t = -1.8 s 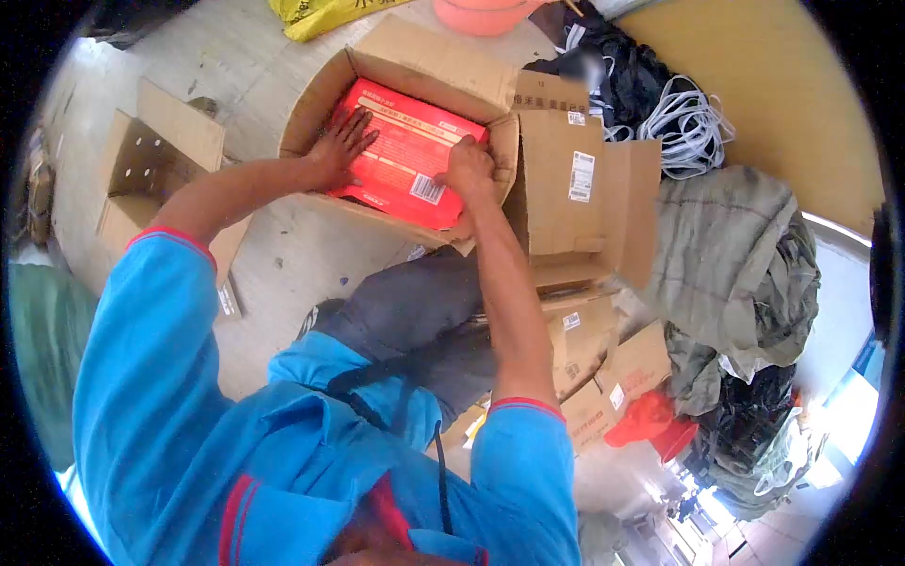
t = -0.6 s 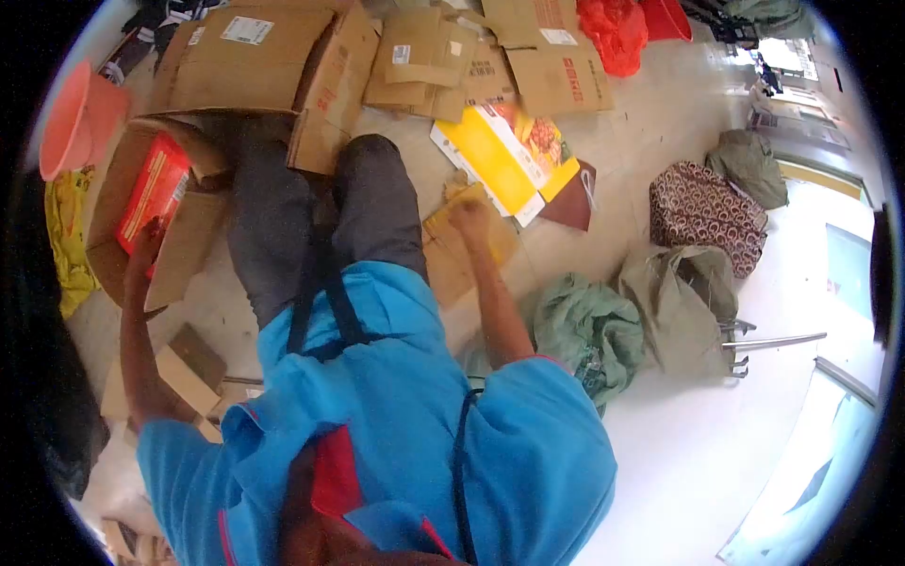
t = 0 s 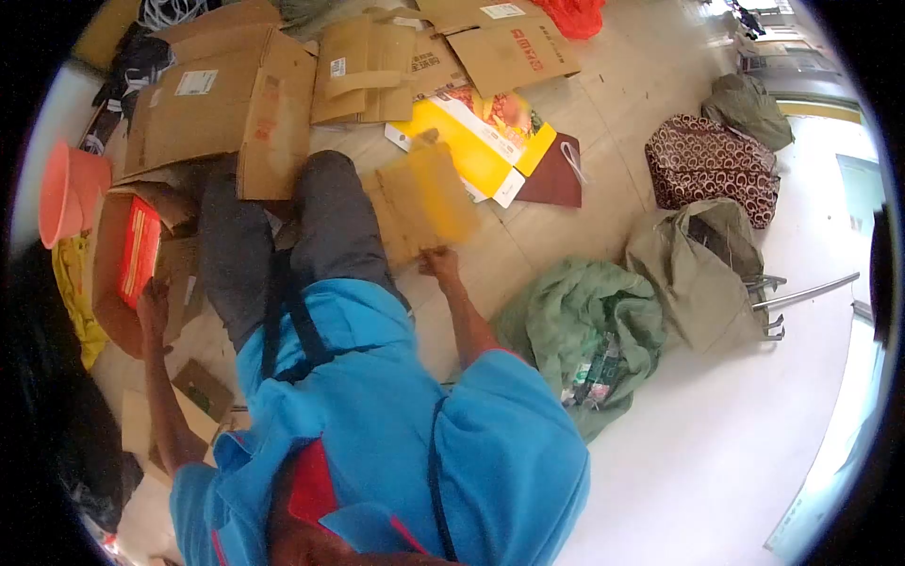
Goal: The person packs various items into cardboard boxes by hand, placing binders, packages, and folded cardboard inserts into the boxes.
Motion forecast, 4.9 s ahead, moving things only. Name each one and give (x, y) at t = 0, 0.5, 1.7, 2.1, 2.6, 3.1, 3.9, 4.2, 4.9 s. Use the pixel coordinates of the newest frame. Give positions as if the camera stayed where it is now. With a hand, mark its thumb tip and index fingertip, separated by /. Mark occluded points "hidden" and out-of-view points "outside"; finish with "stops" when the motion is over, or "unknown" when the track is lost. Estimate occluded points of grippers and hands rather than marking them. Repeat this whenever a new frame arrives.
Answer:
yellow pineapple-print flattened carton: (477, 140) (477, 140) (479, 136) (523, 120) (403, 184) (377, 192) (339, 80) (307, 64) (249, 81)
maroon and white flattened paper bag: (552, 173) (552, 173) (564, 163) (613, 181) (532, 225) (492, 199) (443, 171) (444, 161) (426, 139)
left hand: (162, 285)/(156, 280) (170, 295)/(165, 291) (177, 295)/(161, 288) (178, 295)/(163, 286) (182, 288)/(165, 283) (175, 289)/(148, 271) (251, 171)/(248, 155) (235, 125)/(230, 118) (197, 109)/(187, 107)
right hand: (427, 250)/(426, 250) (497, 192)/(489, 201) (505, 159)/(504, 153) (573, 163)/(575, 156) (464, 264)/(473, 245) (448, 228)/(438, 219) (468, 200)/(467, 208) (425, 199)/(433, 198) (482, 180)/(481, 156)

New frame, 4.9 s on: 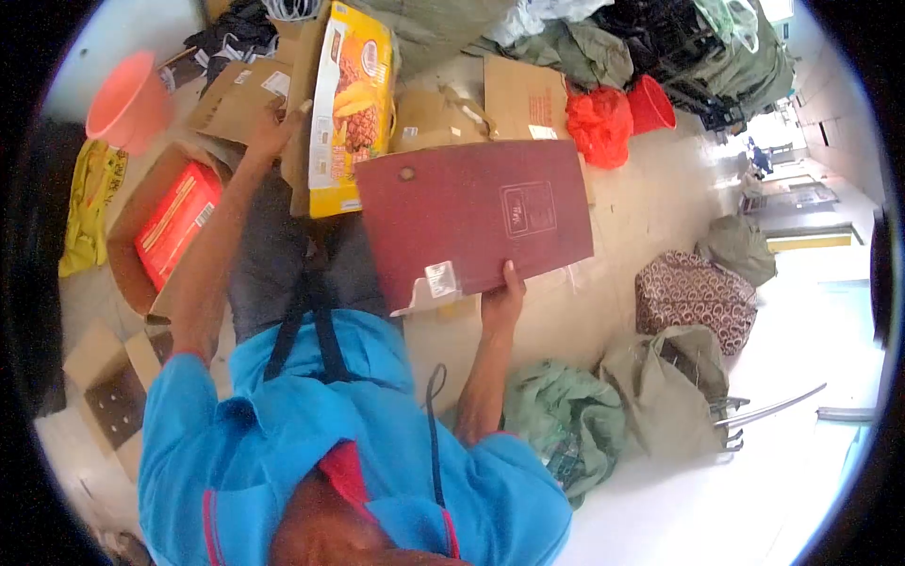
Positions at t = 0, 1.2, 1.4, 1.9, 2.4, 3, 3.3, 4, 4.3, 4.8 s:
maroon and white flattened paper bag: (474, 219) (371, 196) (354, 222) (279, 287) (278, 279) (180, 191) (170, 228) (176, 219) (170, 222) (229, 254)
left hand: (305, 108)/(293, 101) (234, 246)/(247, 216) (224, 269)/(243, 236) (212, 314)/(221, 290) (223, 287)/(205, 220) (122, 242)/(127, 255) (126, 270)/(115, 281) (146, 269)/(135, 268) (135, 267)/(129, 282) (176, 300)/(175, 285)
right hand: (509, 263)/(511, 246) (450, 180)/(486, 108) (454, 219)/(463, 170) (352, 310)/(321, 266) (341, 274)/(327, 258) (191, 153)/(201, 130) (175, 178)/(188, 170) (176, 177)/(195, 164) (172, 171)/(189, 161) (276, 235)/(276, 217)

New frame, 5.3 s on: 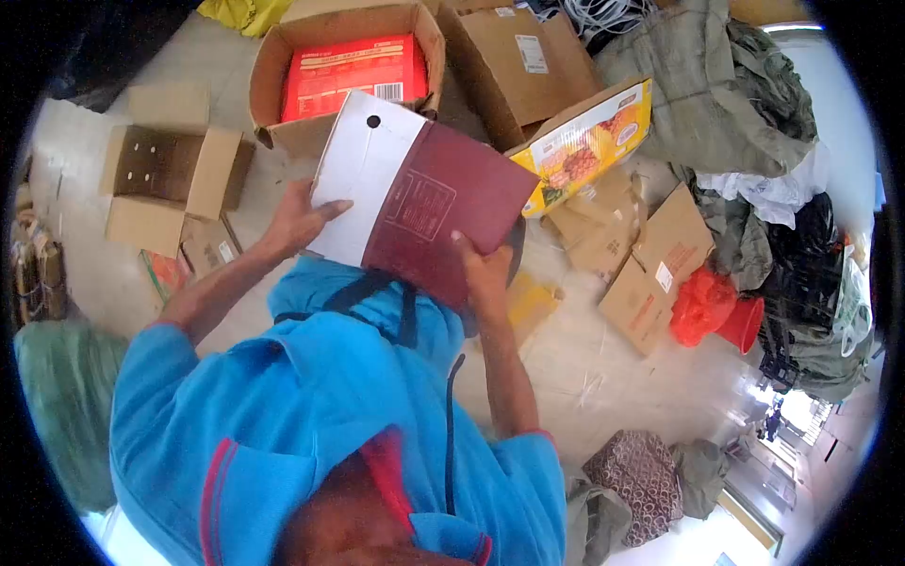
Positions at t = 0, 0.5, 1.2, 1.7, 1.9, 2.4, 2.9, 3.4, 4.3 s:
maroon and white flattened paper bag: (417, 202) (398, 181) (463, 223) (426, 216) (401, 225) (385, 235) (376, 232) (365, 246) (367, 247)
left hand: (349, 205)/(343, 192) (383, 226)/(384, 199) (334, 171)/(341, 131) (420, 154)/(432, 146) (400, 164)/(409, 157) (388, 177)/(403, 158) (381, 187)/(377, 161) (353, 206)/(363, 166) (349, 164)/(348, 187)
right hand: (455, 236)/(467, 225) (416, 221)/(437, 193) (536, 231)/(546, 217) (489, 214)/(500, 208) (448, 219)/(460, 207) (386, 256)/(402, 216) (337, 267)/(388, 211) (379, 242)/(408, 221) (362, 218)/(405, 211)

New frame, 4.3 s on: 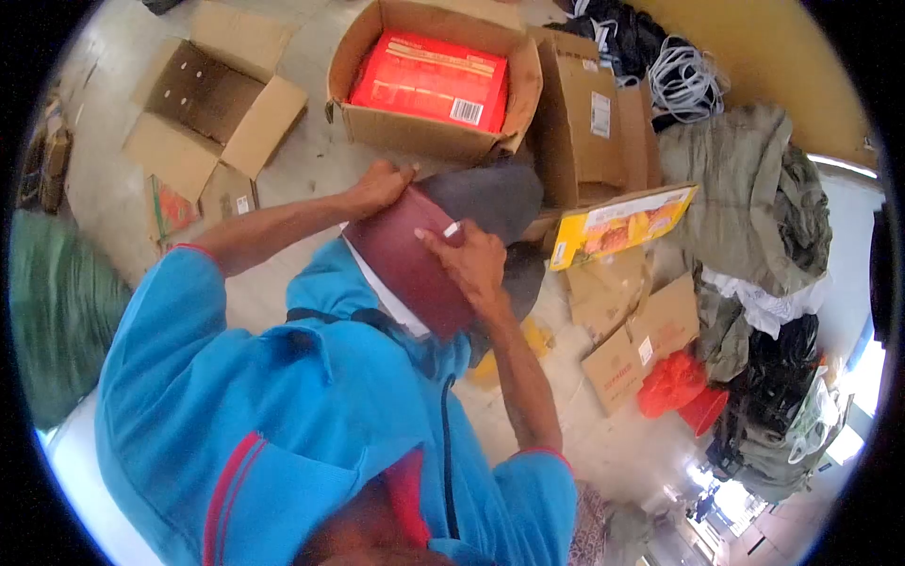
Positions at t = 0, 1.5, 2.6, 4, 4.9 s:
maroon and white flattened paper bag: (410, 262) (422, 90) (452, 89) (433, 66) (435, 83)
left hand: (414, 171)/(402, 193) (446, 104)/(456, 78) (463, 84)/(475, 68) (442, 90)/(461, 60) (450, 94)/(456, 61)
right hand: (421, 238)/(459, 241) (444, 113)/(462, 103) (595, 212)/(622, 228) (540, 218)/(584, 229) (553, 248)/(584, 248)

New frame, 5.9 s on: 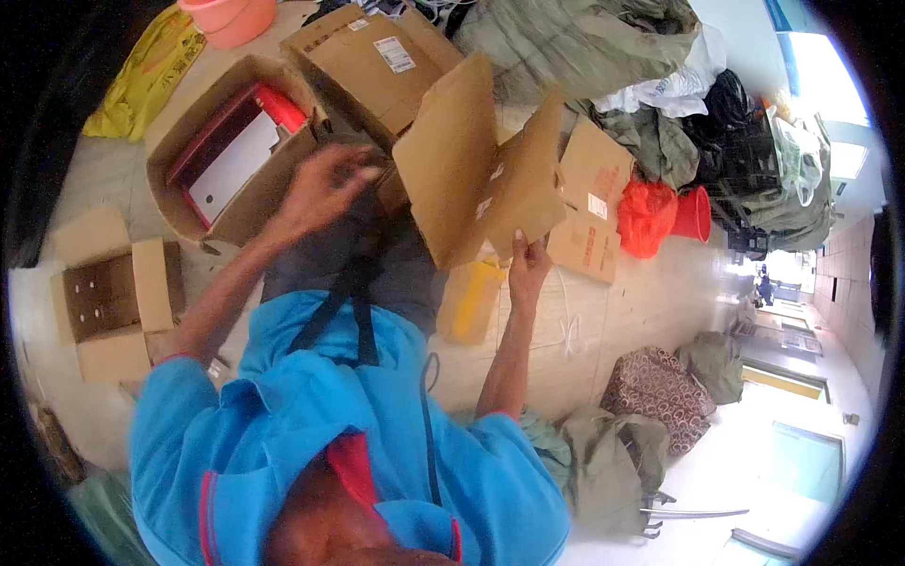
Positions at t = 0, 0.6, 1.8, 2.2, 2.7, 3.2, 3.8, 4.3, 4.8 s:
yellow pineapple-print flattened carton: (481, 170) (488, 193) (466, 281) (471, 290) (468, 268) (431, 288) (479, 250) (486, 245) (454, 245)
left hand: (365, 171)/(357, 147) (402, 182)/(402, 168) (401, 280)/(399, 263) (392, 276)/(385, 257) (396, 259)/(419, 213) (376, 276)/(391, 273) (421, 205)/(411, 148) (415, 231)/(424, 216) (375, 217)/(379, 182)
right hand: (520, 234)/(520, 225) (562, 299)/(562, 290) (492, 329)/(484, 310) (512, 323)/(504, 312) (511, 321)/(505, 305) (484, 319)/(474, 307) (537, 307)/(548, 286) (528, 313)/(538, 271) (521, 295)/(527, 273)

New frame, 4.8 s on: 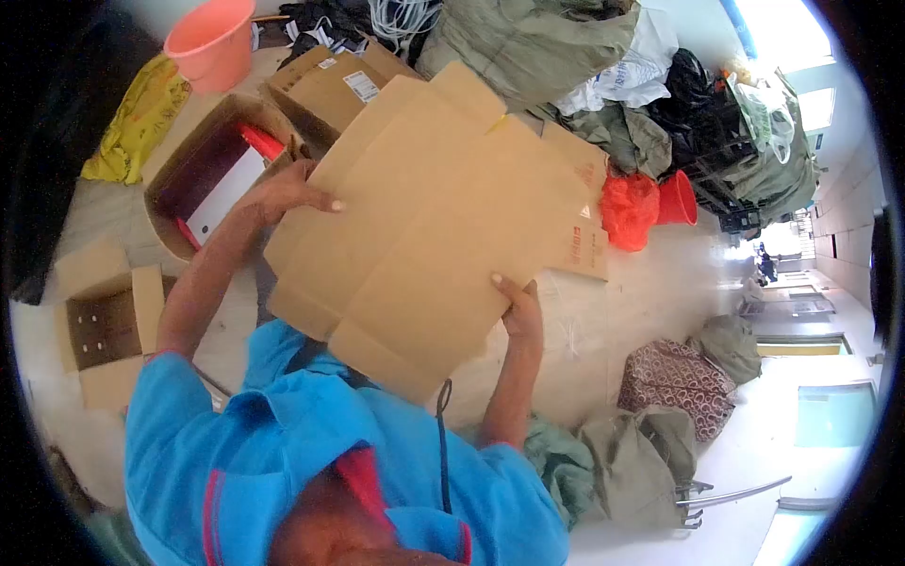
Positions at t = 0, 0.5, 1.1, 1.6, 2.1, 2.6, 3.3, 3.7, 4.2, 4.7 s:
yellow pineapple-print flattened carton: (424, 233) (392, 208) (306, 250) (302, 279) (302, 286) (318, 301) (316, 318) (307, 317) (309, 318) (320, 311)
left hand: (345, 208)/(349, 183) (307, 198)/(302, 165) (290, 187)/(296, 142) (291, 219)/(289, 182) (307, 219)/(300, 197) (321, 305)/(325, 267) (336, 352)/(331, 296) (321, 318)/(330, 261) (325, 325)/(327, 270) (312, 315)/(312, 254)
right hand: (499, 278)/(505, 259) (456, 248)/(470, 235) (351, 306)/(335, 311) (315, 282)/(311, 260) (306, 296)/(311, 274) (335, 327)/(328, 308) (355, 273)/(383, 258) (369, 281)/(397, 269) (387, 284)/(414, 276) (462, 252)/(456, 248)

